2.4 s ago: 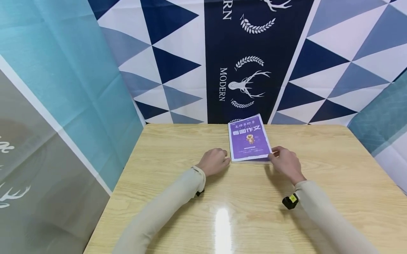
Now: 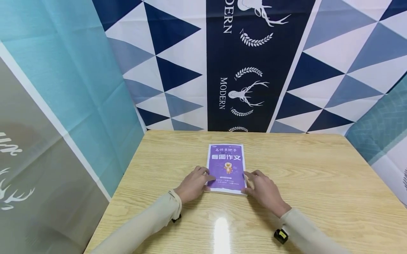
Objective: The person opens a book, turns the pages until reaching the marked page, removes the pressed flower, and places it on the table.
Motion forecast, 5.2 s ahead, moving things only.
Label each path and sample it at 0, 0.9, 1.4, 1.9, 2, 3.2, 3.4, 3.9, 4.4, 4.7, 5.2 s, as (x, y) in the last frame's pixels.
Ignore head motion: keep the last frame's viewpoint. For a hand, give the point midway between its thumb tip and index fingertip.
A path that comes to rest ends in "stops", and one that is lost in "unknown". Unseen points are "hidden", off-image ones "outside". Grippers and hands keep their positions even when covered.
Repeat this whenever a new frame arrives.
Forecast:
purple paperback book: (226, 168) (225, 168) (222, 168) (216, 166) stops
left hand: (220, 185) (227, 187) (215, 166) (209, 182) (210, 182) (211, 163) (210, 169) (212, 178) (219, 184) (217, 178) (206, 159)
right hand: (249, 183) (247, 181) (247, 185) (248, 189) (248, 188) (247, 187) (248, 192) (248, 188) (246, 183) (247, 175) (248, 189)

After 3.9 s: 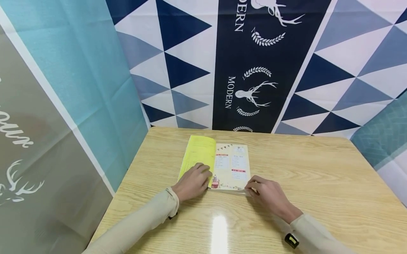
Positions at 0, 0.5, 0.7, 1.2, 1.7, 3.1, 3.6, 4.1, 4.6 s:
left hand: (217, 178) (224, 184) (223, 178) (212, 159) (216, 176) (214, 161) (218, 177) (227, 187) (221, 175)
right hand: (253, 189) (252, 184) (254, 176) (254, 190) (254, 189) (254, 190) (255, 189) (254, 187) (256, 178)

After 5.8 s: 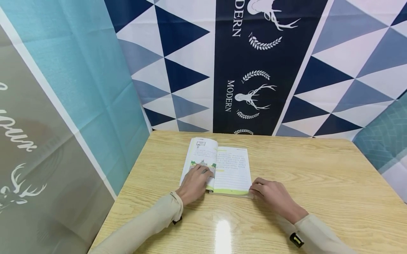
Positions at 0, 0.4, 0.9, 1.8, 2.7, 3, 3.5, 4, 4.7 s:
left hand: (216, 178) (220, 181) (229, 187) (218, 175) (228, 188) (227, 183) (218, 166) (217, 173) (228, 189)
right hand: (257, 191) (256, 190) (257, 185) (256, 195) (256, 190) (257, 181) (255, 192) (256, 195) (255, 190)

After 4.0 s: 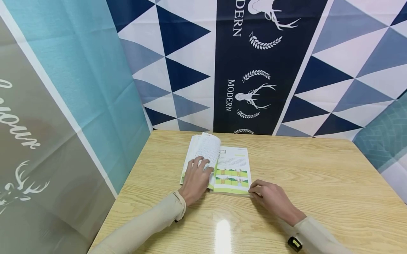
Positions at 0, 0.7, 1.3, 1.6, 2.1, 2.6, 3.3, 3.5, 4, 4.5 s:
left hand: (217, 171) (229, 187) (224, 178) (220, 166) (215, 171) (218, 179) (228, 188) (227, 184) (219, 164) (217, 177)
right hand: (257, 194) (256, 189) (258, 180) (256, 188) (257, 194) (257, 192) (257, 188) (257, 182) (258, 186) (257, 193)

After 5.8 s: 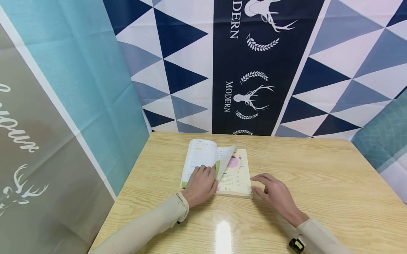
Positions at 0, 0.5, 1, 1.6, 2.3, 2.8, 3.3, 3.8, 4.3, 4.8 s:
left hand: (223, 172) (216, 168) (215, 178) (224, 189) (221, 170) (216, 170) (216, 179) (223, 184) (224, 179) (217, 168)
right hand: (258, 184) (257, 194) (257, 193) (256, 192) (257, 186) (254, 194) (254, 194) (254, 191) (255, 181) (255, 192)

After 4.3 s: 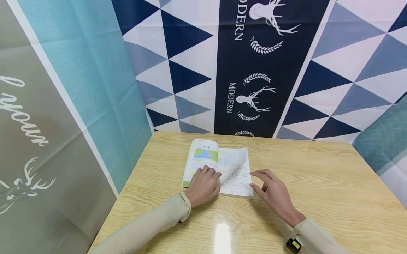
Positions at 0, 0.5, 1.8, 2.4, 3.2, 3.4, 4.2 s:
left hand: (226, 178) (219, 168) (228, 186) (222, 168) (217, 177) (220, 178) (228, 183)
right hand: (257, 182) (256, 192) (255, 190) (257, 185) (256, 193) (256, 192) (255, 186)

